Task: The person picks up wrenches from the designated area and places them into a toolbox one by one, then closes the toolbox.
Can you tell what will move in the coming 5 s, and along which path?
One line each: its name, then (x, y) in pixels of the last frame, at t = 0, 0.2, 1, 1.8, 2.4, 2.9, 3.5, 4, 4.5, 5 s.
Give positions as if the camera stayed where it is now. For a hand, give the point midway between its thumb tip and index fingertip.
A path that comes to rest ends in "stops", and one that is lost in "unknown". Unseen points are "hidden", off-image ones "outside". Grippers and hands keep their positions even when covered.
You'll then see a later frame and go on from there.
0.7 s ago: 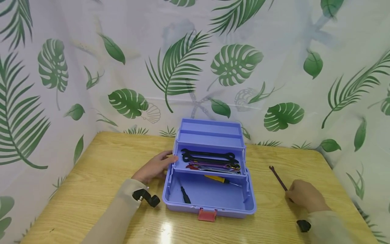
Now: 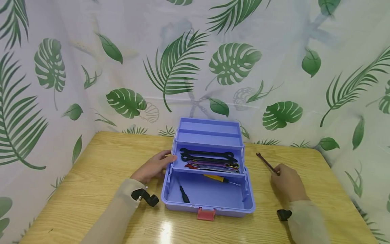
purple wrench: (270, 167) (266, 164) (262, 165) (261, 163) (260, 142) (238, 151) (233, 153) (227, 158) (217, 161) (215, 162)
right hand: (274, 169) (271, 168) (268, 170) (267, 167) (265, 147) (248, 152) (242, 154) (237, 158) (232, 160) (230, 162)

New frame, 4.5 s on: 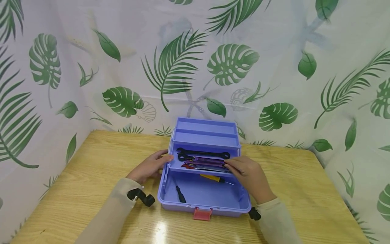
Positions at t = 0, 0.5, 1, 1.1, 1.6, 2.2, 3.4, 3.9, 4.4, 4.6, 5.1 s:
purple toolbox with white lid: (205, 172) (205, 172) (205, 172) (205, 172) (205, 172) (205, 172) (205, 172) (204, 172) (204, 171) (205, 169) (204, 163)
left hand: (181, 150) (181, 150) (181, 150) (180, 150) (181, 150) (177, 148) (180, 148) (179, 144) (176, 138) (174, 135) (173, 131)
right hand: (228, 160) (227, 162) (227, 158) (230, 157) (250, 151) (244, 156) (241, 154) (242, 151) (245, 147) (246, 146) (250, 143)

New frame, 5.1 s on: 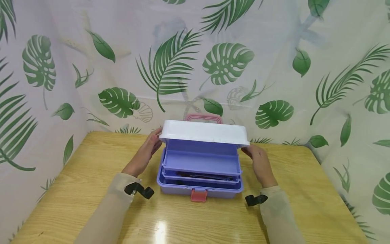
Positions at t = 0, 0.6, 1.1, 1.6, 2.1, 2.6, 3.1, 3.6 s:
purple toolbox with white lid: (202, 162) (202, 156) stops
left hand: (170, 131) (181, 142) (185, 146) (193, 156) stops
right hand: (247, 141) (237, 143) (236, 143) (210, 179) (210, 184) (208, 168) stops

